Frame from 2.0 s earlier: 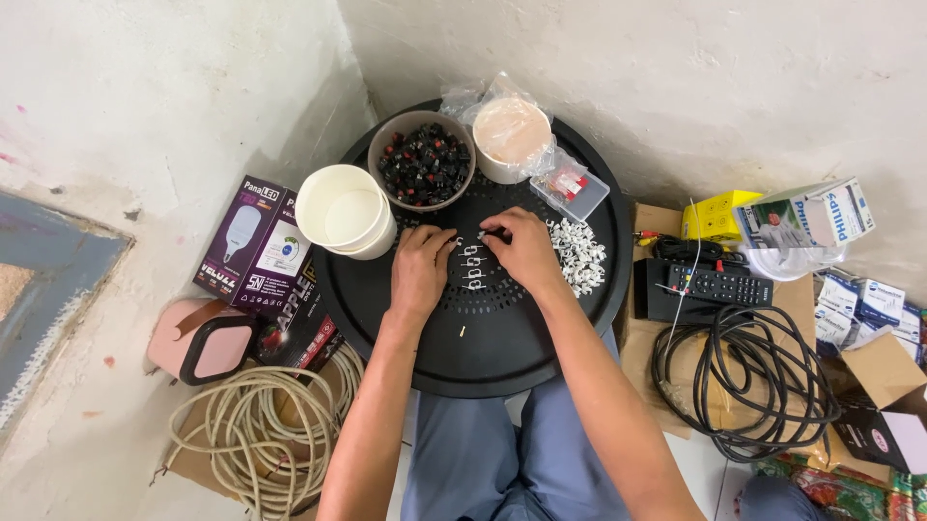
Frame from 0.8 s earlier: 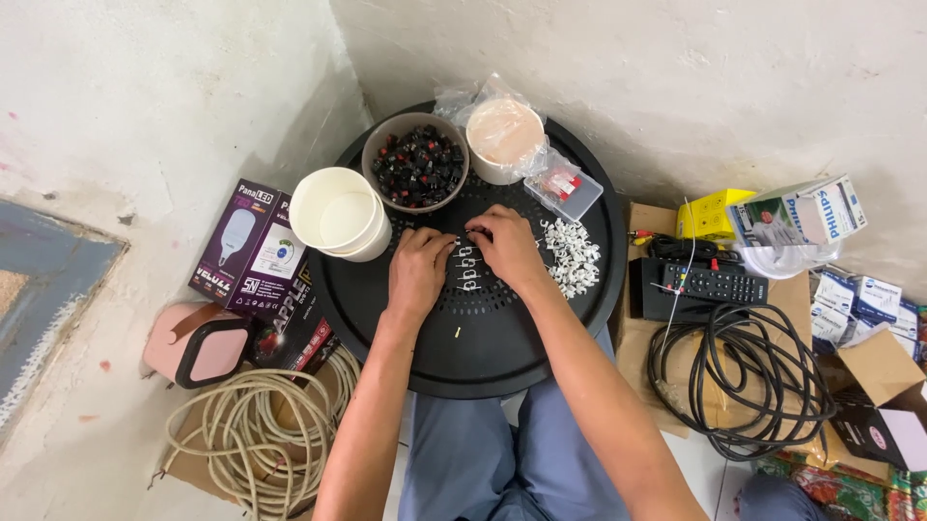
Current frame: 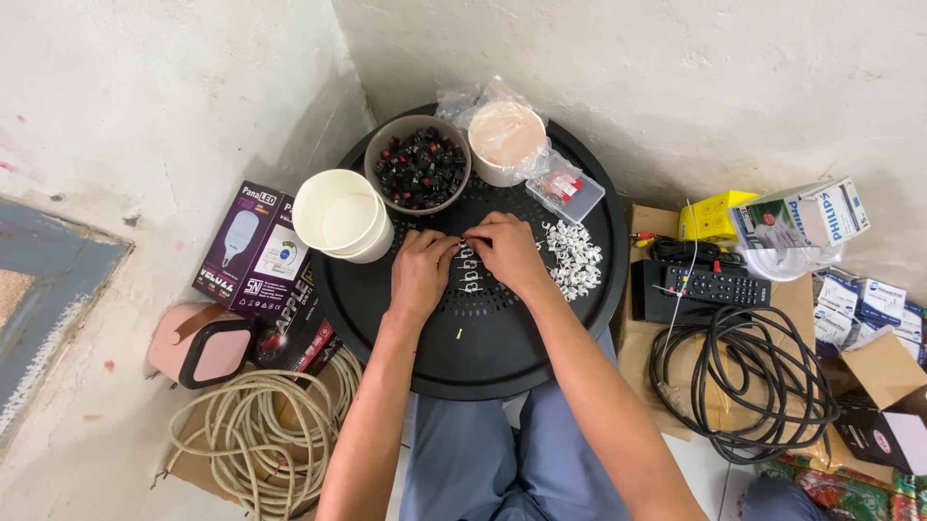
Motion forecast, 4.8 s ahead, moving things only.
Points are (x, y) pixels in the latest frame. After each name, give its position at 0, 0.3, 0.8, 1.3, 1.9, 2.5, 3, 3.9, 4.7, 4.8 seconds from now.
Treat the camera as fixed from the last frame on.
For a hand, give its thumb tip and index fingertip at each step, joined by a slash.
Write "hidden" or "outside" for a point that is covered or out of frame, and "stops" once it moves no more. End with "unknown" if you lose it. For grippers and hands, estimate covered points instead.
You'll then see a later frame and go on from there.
bunch of clear plastic bags: (495, 124) (495, 124) (495, 124) (460, 101) (459, 106) (508, 92) (506, 113) (497, 131) (503, 130) (507, 126)
right hand: (472, 242)/(465, 236) (474, 242)/(465, 236) (513, 198)/(508, 195) (455, 82)/(440, 68) (457, 78)/(445, 71) (508, 65)/(513, 30) (513, 97)/(512, 64) (497, 150)/(507, 128) (497, 167)/(510, 160) (521, 196)/(509, 165)

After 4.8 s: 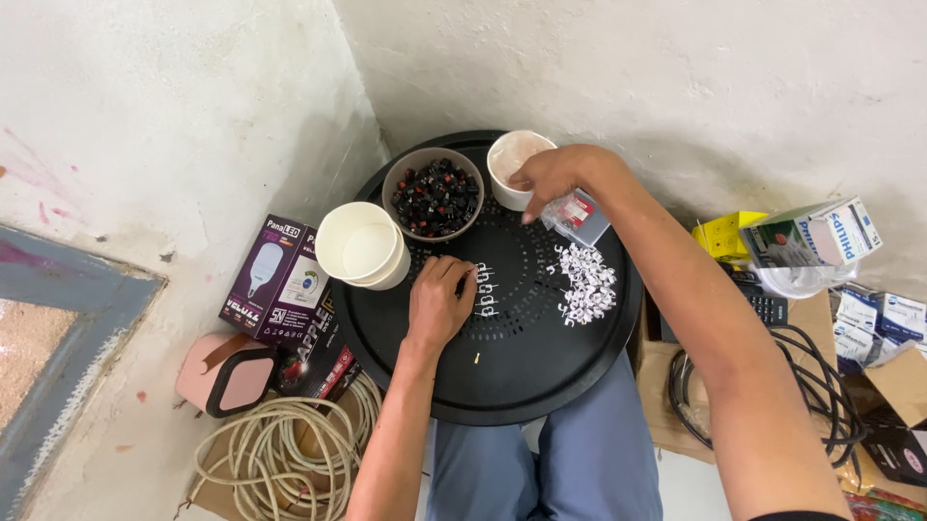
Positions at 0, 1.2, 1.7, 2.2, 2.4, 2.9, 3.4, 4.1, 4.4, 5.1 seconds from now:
small clear plastic bag: hidden hidden hidden (555, 150) (555, 150) (555, 150) (580, 140) (483, 283) stops
left hand: (472, 270)/(474, 269) (475, 270)/(475, 272) (477, 270)/(478, 270) (477, 271)/(478, 272) (479, 269)/(479, 272) (478, 278)/(479, 270) (477, 270)/(479, 271) (490, 290)/(479, 293) (471, 274)/(480, 283) (465, 273)/(472, 295)
right hand: (533, 224)/(521, 194) (522, 181)/(526, 154) (506, 179)/(522, 185) (492, 186)/(509, 196) (509, 187)/(515, 187) (581, 131)/(573, 125) (586, 133)/(581, 130) (505, 287)/(493, 260) (509, 277)/(505, 263) (497, 286)/(500, 262)

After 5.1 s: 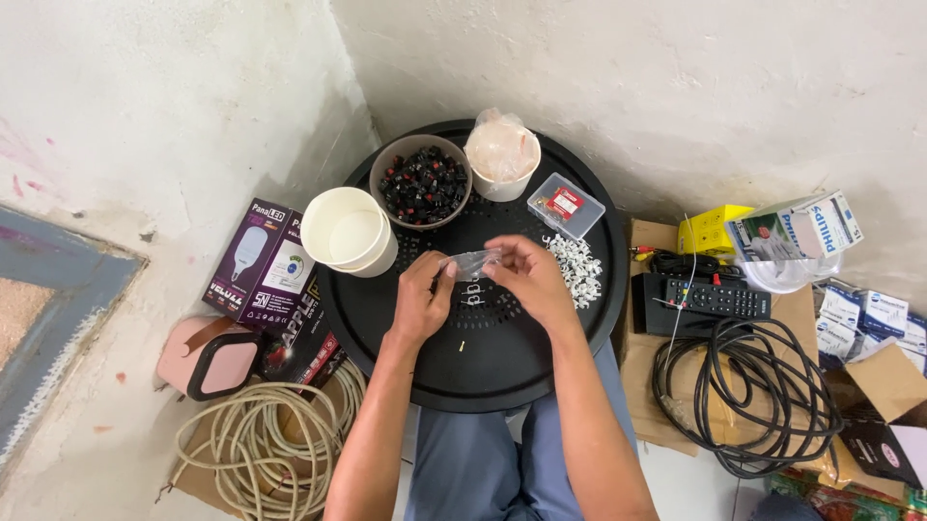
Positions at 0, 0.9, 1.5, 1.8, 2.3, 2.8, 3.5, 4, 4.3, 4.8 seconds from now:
small clear plastic bag: (471, 265) (478, 255) (477, 254) (478, 252) (465, 260) (463, 262) (464, 255) (462, 272) (458, 269) (449, 262)
left hand: (450, 259)/(456, 281) (446, 256)/(455, 262) (446, 255)/(456, 261) (457, 268)/(459, 269) (460, 271)/(466, 268) (458, 267)/(464, 265) (466, 279)/(464, 281) (477, 275)/(466, 251) (472, 272)/(462, 250) (461, 266)/(441, 240)
right hand: (483, 272)/(487, 248) (499, 251)/(504, 239) (501, 252)/(505, 242) (463, 274)/(474, 266) (481, 260)/(473, 260) (474, 268)/(467, 261) (484, 263)/(475, 257) (480, 263)/(470, 266) (464, 272)/(458, 274) (471, 266)/(466, 254)

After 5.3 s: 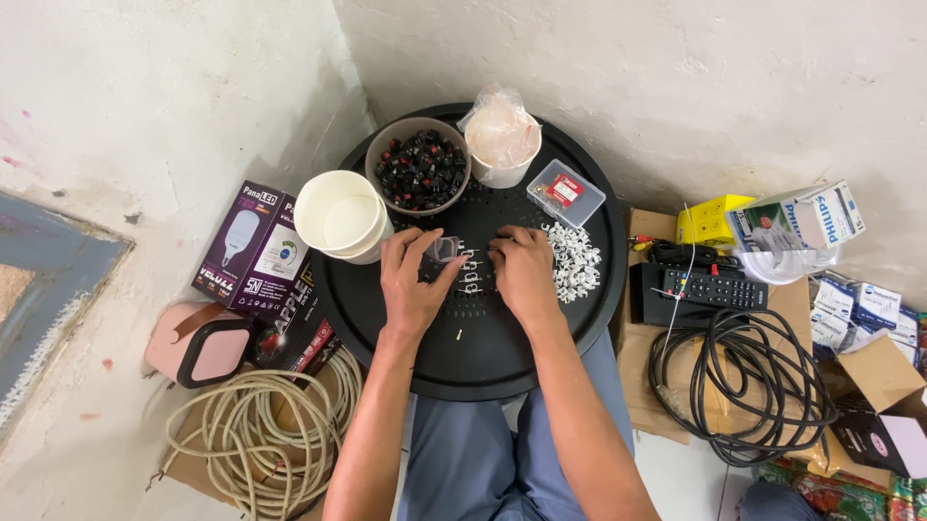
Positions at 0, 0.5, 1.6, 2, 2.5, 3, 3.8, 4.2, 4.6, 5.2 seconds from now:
right hand: (488, 247)/(488, 244) (494, 252)/(491, 250) (496, 272)/(462, 242) (491, 252)/(486, 242) (491, 253)/(488, 249) (481, 243)/(481, 241) (498, 266)/(475, 260) (496, 262)/(478, 253) (489, 252)/(485, 241) (480, 244)/(471, 233)

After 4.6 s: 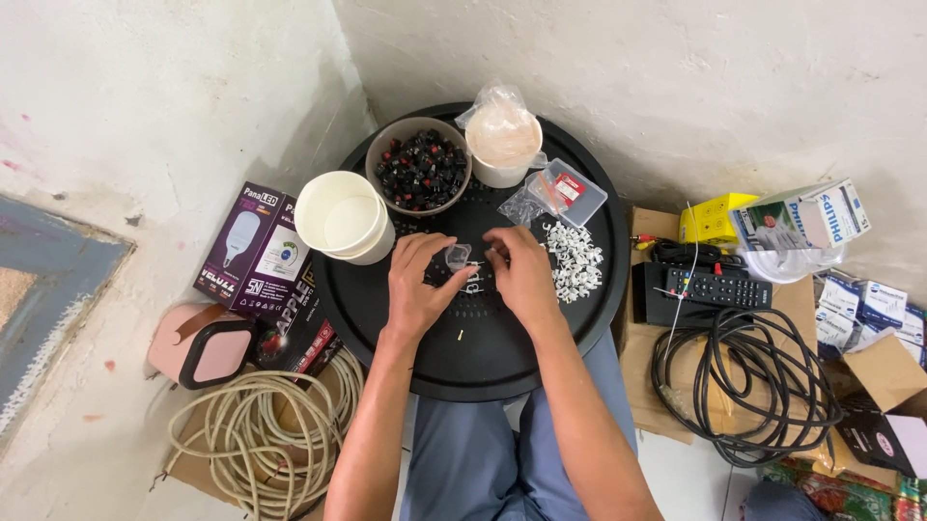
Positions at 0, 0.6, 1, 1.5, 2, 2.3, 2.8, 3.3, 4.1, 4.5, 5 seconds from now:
white cable clip: hidden hidden hidden hidden hidden hidden hidden (476, 264) (464, 248) hidden hidden
right hand: (490, 251)/(487, 239) (481, 242)/(472, 232) (496, 269)/(465, 257) (490, 253)/(488, 243) (478, 243)/(485, 240) (470, 250)/(474, 245) (486, 250)/(484, 244) (478, 266)/(475, 259) (467, 252)/(465, 237) (489, 264)/(467, 261) (487, 265)/(483, 261)

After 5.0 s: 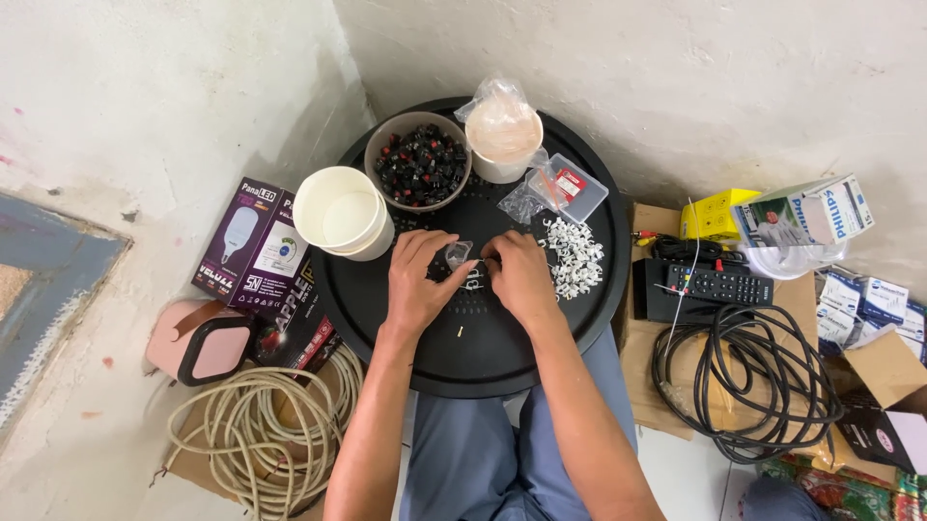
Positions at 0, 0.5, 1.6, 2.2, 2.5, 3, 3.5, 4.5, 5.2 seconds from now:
white cable clip: (482, 260) (473, 242) hidden hidden hidden hidden hidden hidden hidden
white cable clip: hidden hidden hidden hidden hidden (476, 273) (480, 239) hidden hidden
right hand: (488, 262)/(484, 259) (478, 244)/(472, 238) (482, 264)/(483, 259) (472, 247)/(472, 242) (484, 241)/(479, 226) (477, 275)/(472, 266) (481, 243)/(483, 237) (484, 242)/(480, 228) (481, 291)/(481, 286)

